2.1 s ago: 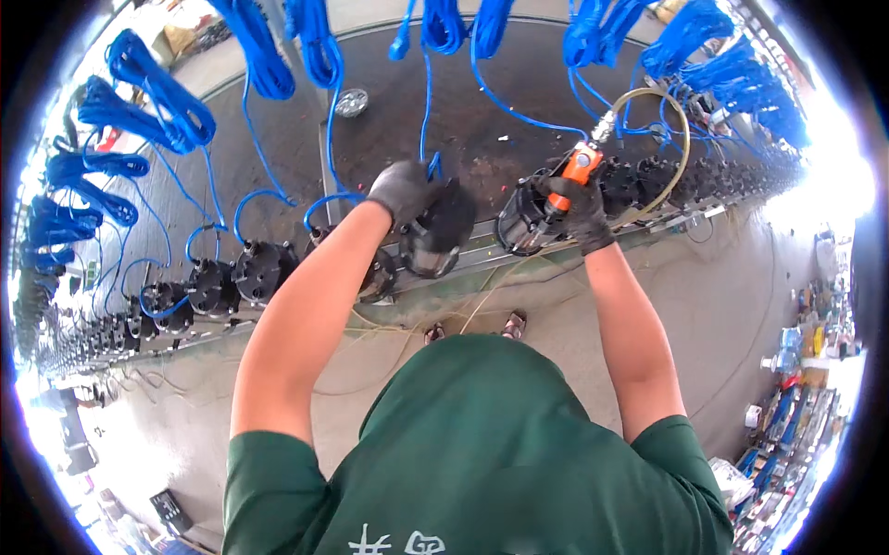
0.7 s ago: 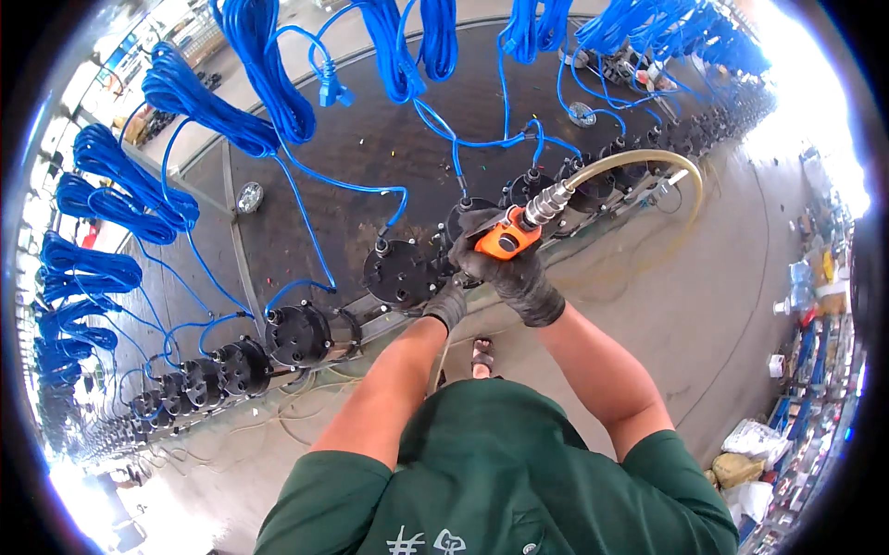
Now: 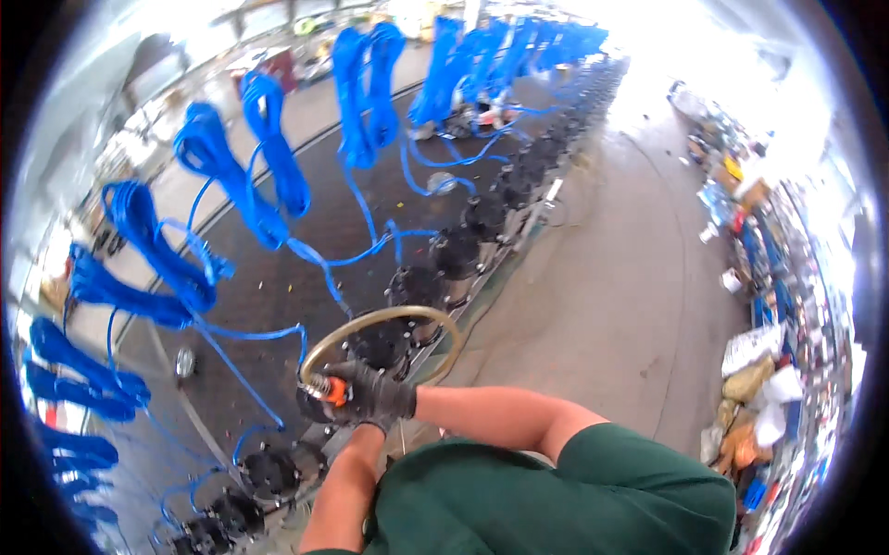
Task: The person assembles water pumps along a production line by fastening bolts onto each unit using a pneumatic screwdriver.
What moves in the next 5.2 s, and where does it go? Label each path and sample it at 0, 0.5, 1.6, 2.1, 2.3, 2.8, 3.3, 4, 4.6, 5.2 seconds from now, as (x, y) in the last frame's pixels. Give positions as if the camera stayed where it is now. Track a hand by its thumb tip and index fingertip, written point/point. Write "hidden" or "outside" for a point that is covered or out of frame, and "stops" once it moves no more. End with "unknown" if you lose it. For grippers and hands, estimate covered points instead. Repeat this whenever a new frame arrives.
orange pneumatic screwdriver: (331, 391) (325, 400) (349, 378) (289, 363) (258, 399) (273, 387) (258, 386) (267, 363) (274, 357) (302, 411)
black-capped steel water pump: (331, 405) (321, 409) (351, 400) (365, 388) (341, 411) (333, 410) (333, 410) (333, 410) (353, 376) (358, 392)
left hand: (405, 398)/(406, 391) (331, 435)/(324, 428) (330, 403)/(329, 396) (343, 403)/(341, 397) (326, 423)/(323, 416) (330, 446)/(321, 432) (276, 465)/(251, 455) (270, 467)/(245, 458) (360, 420)/(347, 420) (354, 424)/(347, 422)
right hand: (324, 375)/(315, 377) (317, 417)/(306, 401) (339, 412)/(322, 386) (275, 398)/(265, 365) (258, 432)/(244, 409) (275, 411)/(262, 396) (270, 411)/(249, 391) (271, 393)/(254, 376) (275, 394)/(260, 369) (301, 439)/(288, 426)

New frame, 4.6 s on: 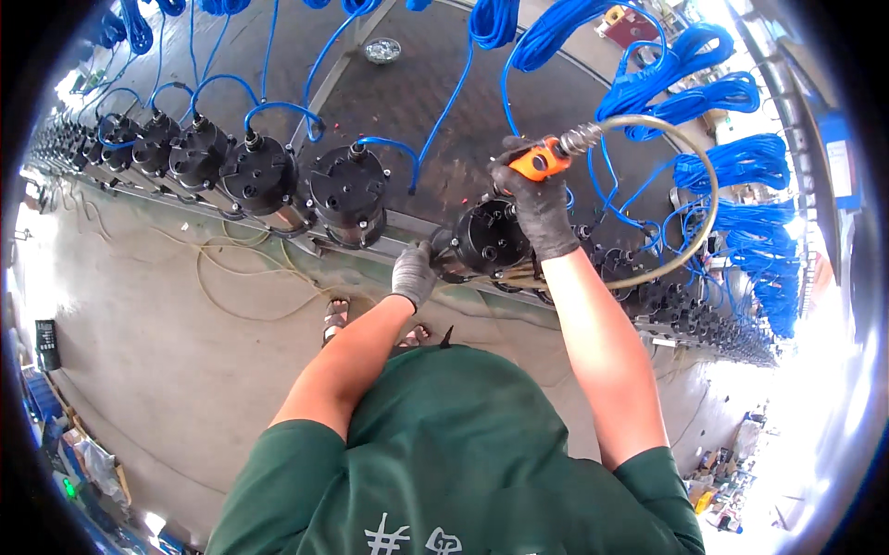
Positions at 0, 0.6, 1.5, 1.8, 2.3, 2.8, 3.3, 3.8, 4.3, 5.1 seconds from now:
orange pneumatic screwdriver: (538, 162) (514, 218) (499, 206) (543, 218) (653, 281) (636, 298) (614, 270) (585, 244) (572, 234) (552, 213)
black-capped steel water pump: (482, 239) (467, 250) (468, 254) (475, 252) (497, 244) (521, 251) (450, 222) (449, 225) (449, 222) (491, 250)
left hand: (438, 264)/(430, 250) (429, 259)/(427, 251) (457, 272)/(443, 242) (465, 268)/(453, 226) (512, 255)/(522, 214) (508, 266)/(532, 247) (482, 274)/(482, 270) (477, 272)/(478, 268) (467, 279)/(470, 274) (498, 223)/(502, 201)
right hand: (494, 174)/(507, 147) (471, 227)/(477, 204) (453, 226)/(464, 199) (495, 230)/(505, 188) (628, 269)/(641, 241) (612, 287)/(628, 262) (578, 271)/(598, 241) (548, 248)/(564, 216) (537, 242)/(545, 222) (524, 232)/(528, 207)

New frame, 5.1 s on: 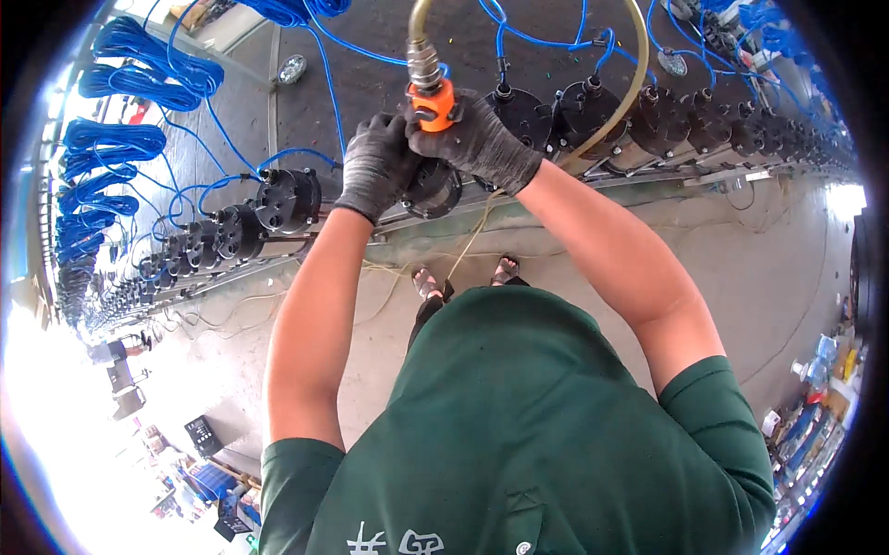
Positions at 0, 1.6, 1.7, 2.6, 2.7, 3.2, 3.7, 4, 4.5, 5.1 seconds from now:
orange pneumatic screwdriver: (432, 105) (490, 106) (483, 112) (425, 168) (434, 159) (401, 152) (408, 162) (401, 164) (388, 167) (393, 124)
black-capped steel water pump: (422, 173) (405, 174) (406, 172) (386, 176) (359, 186) (348, 199) (348, 199) (348, 199) (388, 185) (408, 162)
left hand: (419, 144)/(410, 123) (413, 137)/(397, 131) (411, 136)/(395, 131) (366, 139)/(373, 124) (355, 150)/(364, 121) (426, 167)/(390, 128) (417, 188)/(408, 140) (409, 197)/(407, 143) (350, 135)/(363, 115) (398, 102)/(407, 103)
right hand: (409, 144)/(406, 117) (435, 126)/(447, 88) (429, 141)/(440, 102) (387, 190)/(395, 162) (402, 174)/(403, 149) (397, 146)/(385, 128) (375, 194)/(387, 140) (380, 187)/(385, 139) (368, 183)/(362, 165) (379, 156)/(378, 119)

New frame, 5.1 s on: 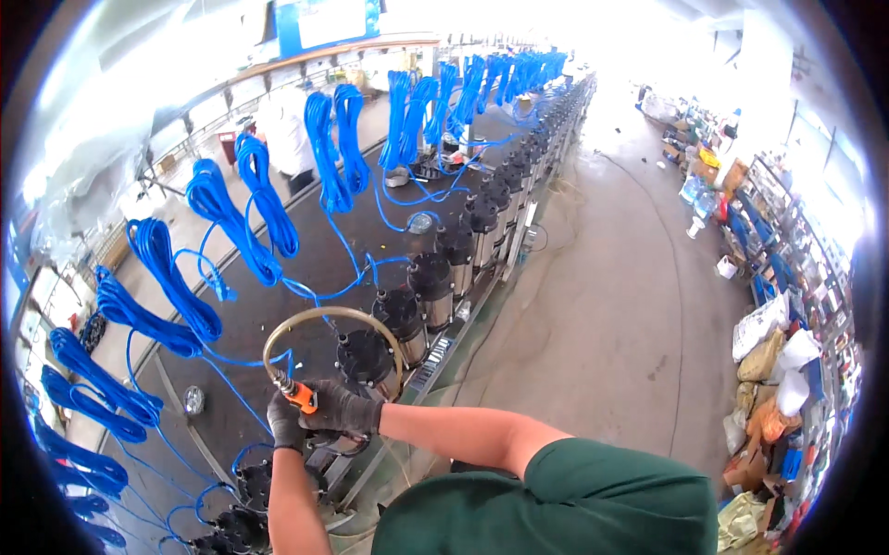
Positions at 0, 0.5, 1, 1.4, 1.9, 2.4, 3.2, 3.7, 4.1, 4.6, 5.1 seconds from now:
orange pneumatic screwdriver: (299, 397) (300, 393) (300, 390) (300, 392) (295, 385) (291, 391) (296, 387) (301, 385) (324, 373) (327, 387) (328, 384)
left hand: (287, 388)/(293, 386) (277, 401)/(277, 392) (322, 386)/(292, 368) (319, 395)/(297, 373) (317, 385)/(298, 367) (315, 383)/(297, 372) (317, 384)/(302, 371) (321, 389)/(303, 366) (340, 373)/(314, 358) (307, 392)/(296, 381) (311, 395)/(299, 387)
right hand: (305, 421)/(288, 399) (302, 415)/(293, 396) (303, 388)/(290, 384) (304, 392)/(289, 389) (301, 384)/(288, 383) (300, 405)/(286, 391) (299, 386)/(284, 384) (309, 387)/(289, 383) (324, 382)/(306, 381) (320, 420)/(313, 405) (323, 417)/(315, 400)

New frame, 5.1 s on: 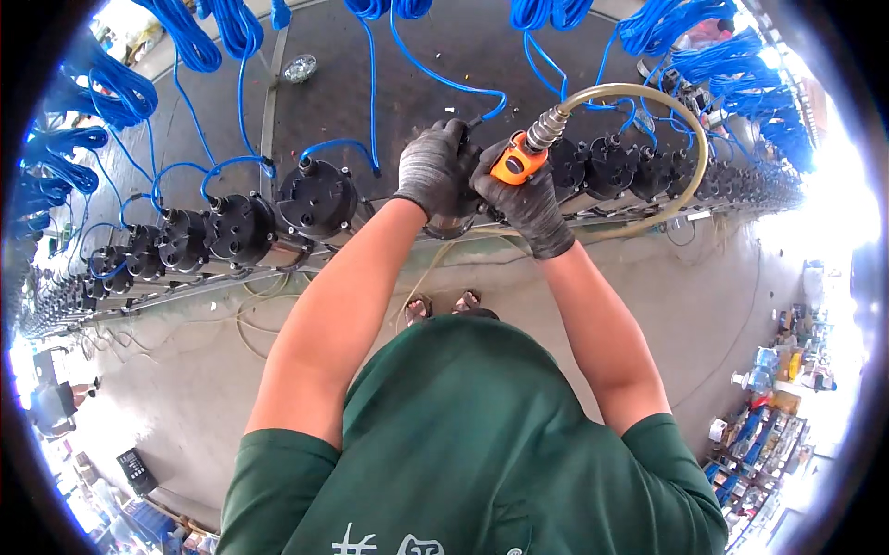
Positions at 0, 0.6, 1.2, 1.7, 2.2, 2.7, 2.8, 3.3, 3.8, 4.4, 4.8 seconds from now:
orange pneumatic screwdriver: (518, 161) (571, 156) (512, 161) (483, 156) (506, 137) (501, 146) (501, 149) (497, 142) (488, 149) (426, 145) (435, 135)
left hand: (468, 152)/(461, 133) (472, 142)/(461, 136) (448, 214)/(440, 199) (427, 190)/(419, 176) (523, 161)/(502, 100) (507, 165)/(503, 118) (508, 169)/(504, 120) (514, 161)/(493, 112) (512, 161)/(490, 126) (440, 157)/(442, 118) (444, 148)/(448, 107)
right hand: (476, 184)/(487, 162) (519, 166)/(529, 132) (466, 178)/(474, 146) (443, 192)/(445, 165) (446, 171)/(458, 131) (455, 163)/(461, 131) (457, 163)/(461, 133) (458, 161)/(455, 136) (452, 149)/(439, 134) (399, 166)/(404, 113) (399, 165)/(415, 103)

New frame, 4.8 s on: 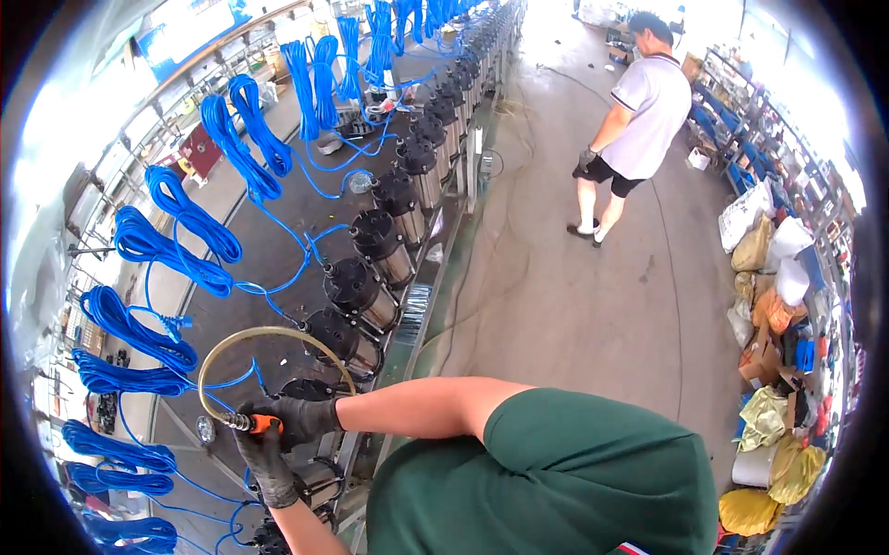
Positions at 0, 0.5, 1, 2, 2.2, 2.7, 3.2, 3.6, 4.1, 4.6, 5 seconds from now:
orange pneumatic screwdriver: (263, 423) (267, 433) (270, 426) (282, 428) (269, 388) (238, 373) (244, 381) (246, 369) (251, 384) (249, 388) (249, 391)
black-capped steel water pump: (308, 413) (308, 413) (320, 410) (320, 408) (329, 396) (327, 373) (329, 377) (332, 371) stops
left hand: (271, 424)/(248, 406) (253, 448)/(248, 430) (297, 431)/(304, 417) (295, 425)/(296, 408) (336, 415)/(300, 408) (345, 407)/(293, 404) (348, 409)/(300, 402) (350, 407)/(302, 400) (350, 410)/(307, 401) (354, 408)/(307, 401) (346, 402)/(312, 393)
right hand: (272, 452)/(239, 423) (279, 454)/(254, 439) (289, 447)/(270, 438) (291, 450)/(274, 437) (272, 422)/(262, 405) (233, 393)/(229, 374) (241, 400)/(240, 384) (240, 388)/(239, 371) (257, 410)/(244, 391) (258, 416)/(245, 401) (257, 416)/(243, 399)

